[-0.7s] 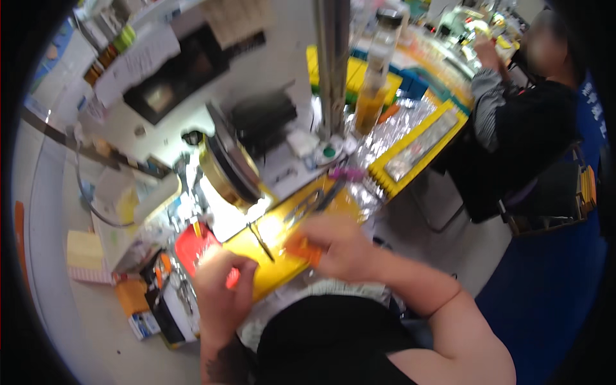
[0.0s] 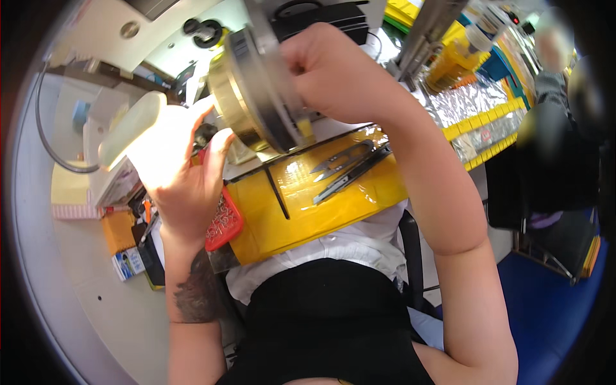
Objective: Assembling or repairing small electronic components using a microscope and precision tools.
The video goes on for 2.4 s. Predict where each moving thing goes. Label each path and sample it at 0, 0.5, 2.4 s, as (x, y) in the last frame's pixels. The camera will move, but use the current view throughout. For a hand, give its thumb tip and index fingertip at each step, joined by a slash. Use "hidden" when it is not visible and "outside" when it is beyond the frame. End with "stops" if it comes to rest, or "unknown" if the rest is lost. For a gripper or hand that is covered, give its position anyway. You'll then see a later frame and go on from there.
white gooseneck lamp: (130, 130) (151, 119) (161, 92)
left hand: (226, 130)/(211, 106) (165, 173)/(166, 183) (149, 130)/(151, 133)
right hand: (286, 94)/(272, 94) (321, 85)/(325, 81) (548, 192)/(549, 176)

